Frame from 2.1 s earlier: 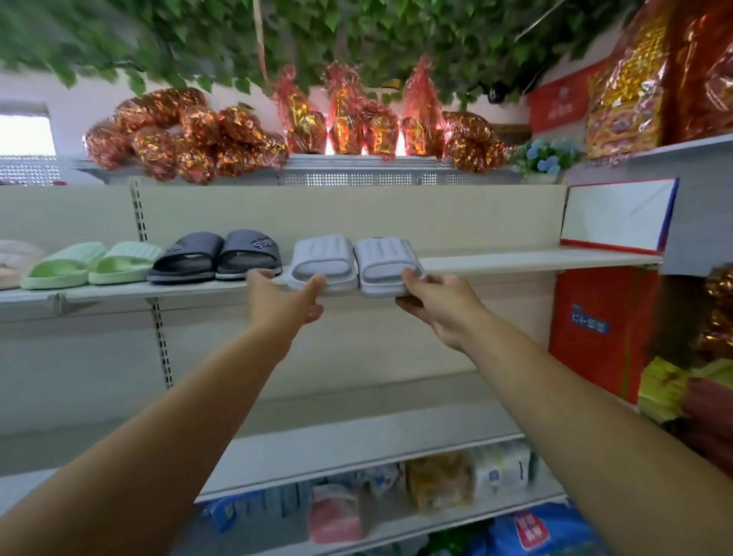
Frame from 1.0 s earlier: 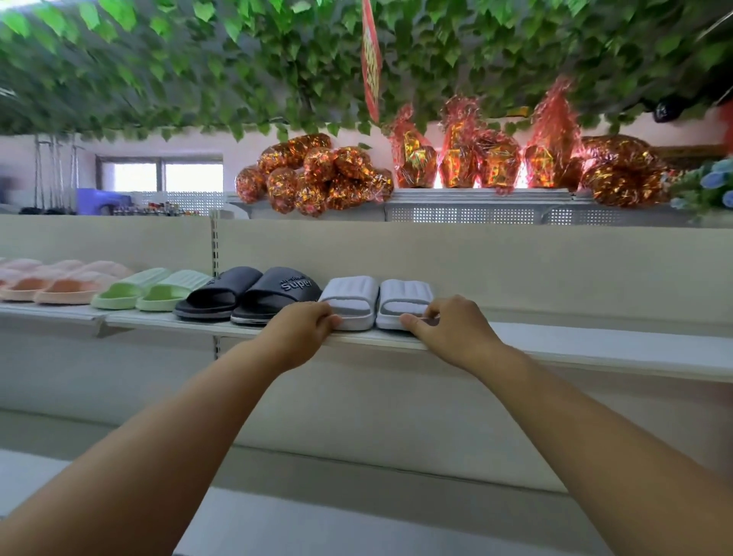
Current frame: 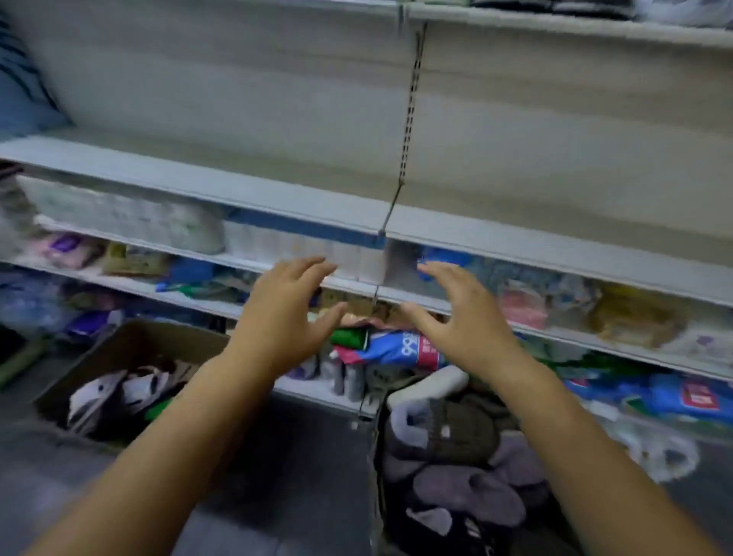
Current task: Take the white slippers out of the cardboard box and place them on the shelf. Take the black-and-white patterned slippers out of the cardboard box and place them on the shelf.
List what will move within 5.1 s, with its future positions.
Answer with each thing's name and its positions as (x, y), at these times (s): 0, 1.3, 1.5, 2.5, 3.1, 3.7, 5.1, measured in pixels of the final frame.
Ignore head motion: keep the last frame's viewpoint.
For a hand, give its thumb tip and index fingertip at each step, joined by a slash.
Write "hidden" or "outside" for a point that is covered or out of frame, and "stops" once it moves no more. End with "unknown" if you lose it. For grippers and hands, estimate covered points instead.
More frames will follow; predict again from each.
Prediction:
smooth white slipper: hidden (92, 388) (92, 388) (86, 391) (133, 369) (211, 378) (361, 351)
smooth white slipper: hidden (135, 381) (135, 381) (149, 384) (157, 390) (165, 395) (297, 333)
left hand: (343, 309)/(331, 275) (87, 402)/(67, 406) (93, 401)/(78, 403) (86, 388)/(78, 396) (125, 364)/(127, 372) (175, 416)/(178, 429) (280, 374)/(297, 350)
right hand: (404, 305)/(417, 272) (174, 372)/(185, 367) (177, 375)/(192, 374) (163, 381)/(174, 385) (143, 378)/(152, 380) (205, 393)/(218, 396) (350, 393)/(376, 384)

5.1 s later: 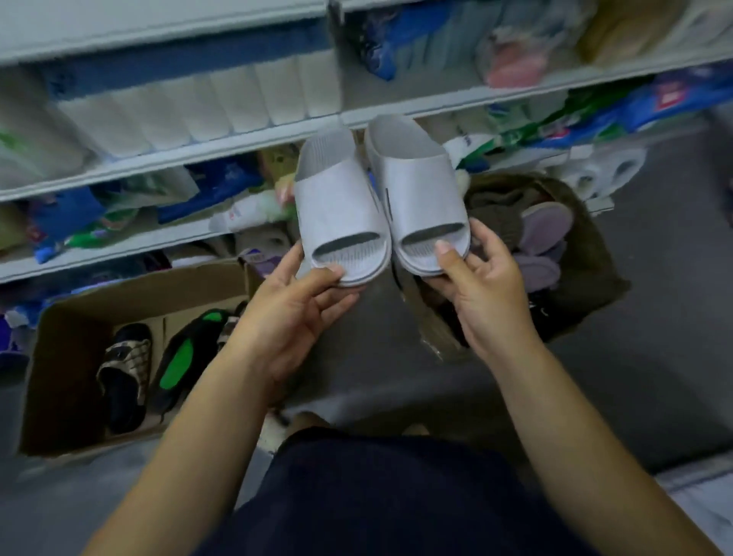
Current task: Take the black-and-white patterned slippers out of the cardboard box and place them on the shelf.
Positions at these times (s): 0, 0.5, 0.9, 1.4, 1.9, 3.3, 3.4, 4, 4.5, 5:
smooth white slipper: (418, 193) outside outside hidden hidden outside outside hidden hidden hidden
smooth white slipper: (339, 206) outside hidden hidden hidden outside outside hidden hidden hidden
left hand: (343, 271)/(336, 232) outside outside unknown
right hand: (440, 247)/(456, 222) outside outside unknown

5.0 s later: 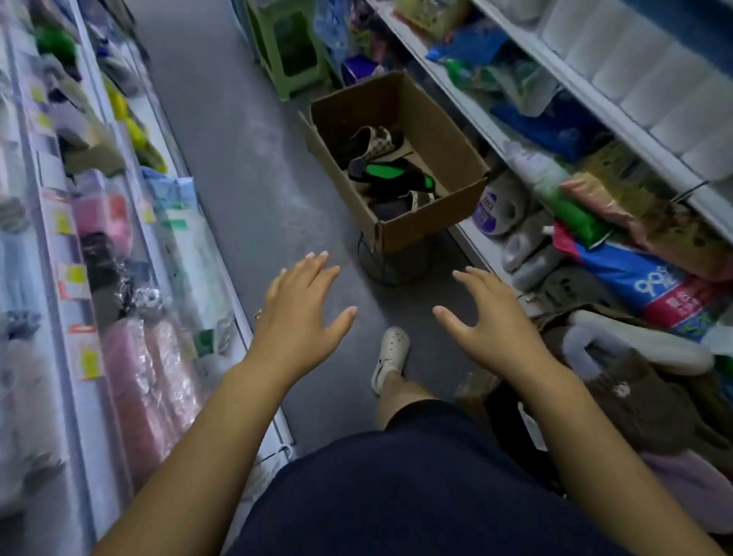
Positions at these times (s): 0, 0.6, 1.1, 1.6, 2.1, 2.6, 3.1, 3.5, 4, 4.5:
black-and-white patterned slipper: (371, 144) (371, 144) (371, 144) (374, 141) (382, 147) (400, 106) (388, 138) (393, 166) (403, 168) (407, 154)
black-and-white patterned slipper: (405, 205) (405, 205) (405, 205) (412, 194) (419, 170) (382, 130) (361, 120) (361, 111) (360, 133) (363, 96)
left hand: (354, 306)/(335, 266) (333, 131)/(322, 110) (339, 96)/(343, 92) (381, 130)/(378, 131) (377, 122)/(380, 127) (391, 73)/(396, 77) (392, 99)/(388, 112) (365, 136)/(362, 144) (369, 174)/(370, 177) (359, 130)/(359, 143)
right hand: (436, 307)/(454, 269) (414, 159)/(432, 146) (391, 135)/(405, 146) (424, 177)/(437, 194) (423, 174)/(429, 173) (391, 143)/(386, 150) (417, 123)/(416, 139) (392, 157)/(400, 168) (400, 166)/(402, 166) (405, 153)/(408, 157)

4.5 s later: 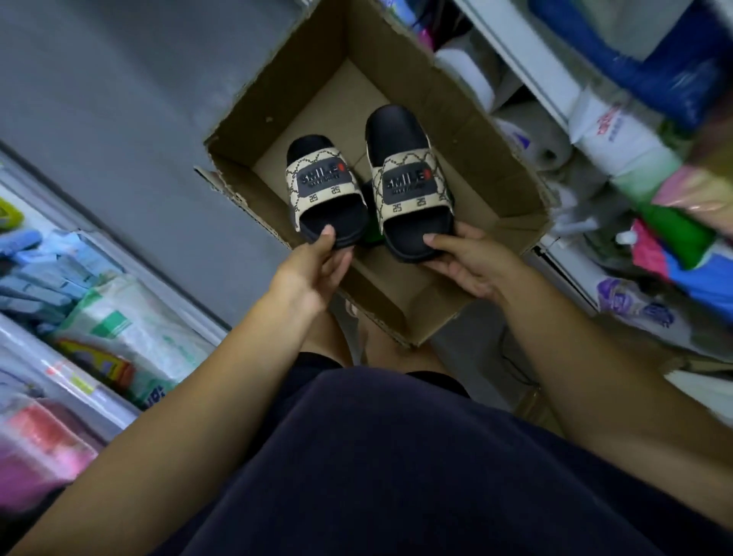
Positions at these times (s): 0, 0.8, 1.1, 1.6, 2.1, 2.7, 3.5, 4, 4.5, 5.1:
black-and-white patterned slipper: (408, 183) outside outside outside outside hidden hidden hidden hidden hidden
black-and-white patterned slipper: (325, 191) outside outside outside hidden hidden hidden hidden hidden hidden
left hand: (334, 229)/(336, 232) outside outside outside outside unknown
right hand: (424, 241)/(422, 224) outside outside outside outside outside unknown

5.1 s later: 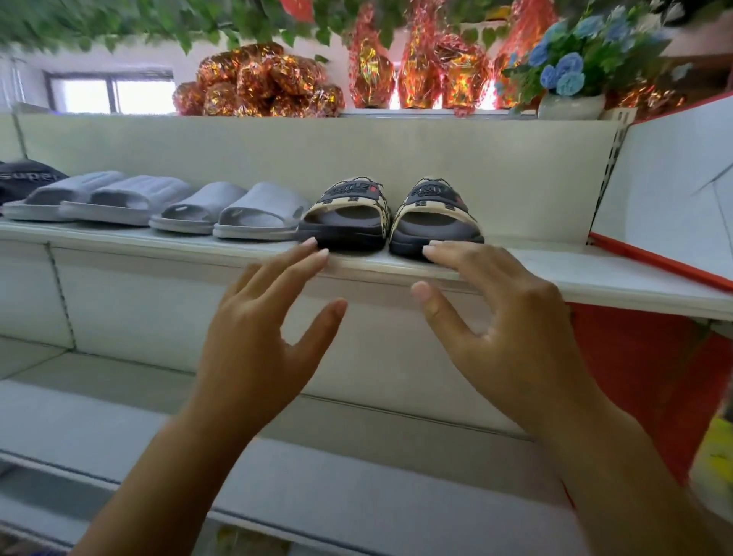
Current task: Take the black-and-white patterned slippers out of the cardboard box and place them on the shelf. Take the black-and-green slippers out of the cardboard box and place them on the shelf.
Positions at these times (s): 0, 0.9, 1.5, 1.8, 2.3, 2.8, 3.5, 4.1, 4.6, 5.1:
left hand: (341, 303)/(325, 255) outside unknown
right hand: (425, 284)/(428, 247) outside unknown

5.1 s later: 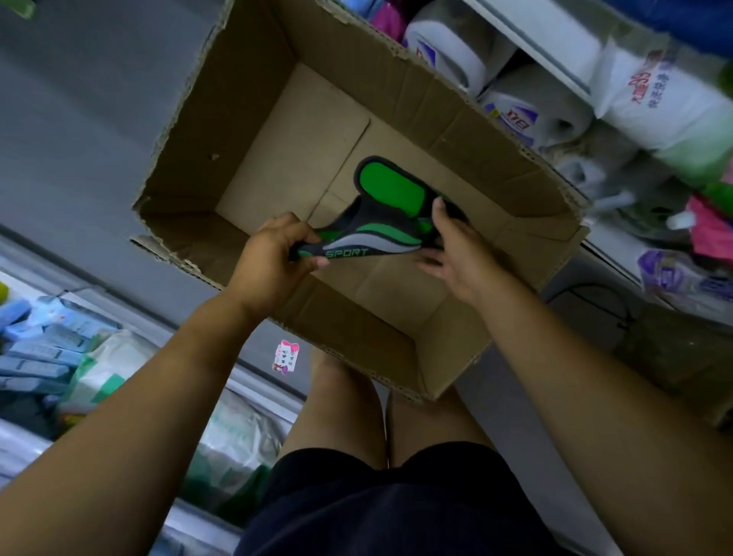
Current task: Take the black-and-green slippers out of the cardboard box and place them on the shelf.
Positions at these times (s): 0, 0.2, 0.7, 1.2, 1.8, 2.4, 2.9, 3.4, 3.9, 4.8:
black-and-green slipper: (401, 191) (401, 191) (401, 191) (404, 204) (403, 235) outside hidden hidden hidden hidden
black-and-green slipper: (366, 235) (369, 249) (344, 245) (339, 250) (338, 250) (360, 353) outside outside outside hidden
left hand: (326, 260)/(318, 249) (332, 264)/(324, 255) (366, 246)/(366, 250) (355, 264)/(341, 262) (351, 275)/(339, 266) (351, 489)/(345, 383) outside outside outside unknown
right hand: (432, 209)/(427, 218) (421, 240)/(422, 234) (384, 252)/(398, 246) (408, 214)/(452, 193) (392, 226)/(424, 212) (726, 500)/(688, 407) outside outside outside unknown

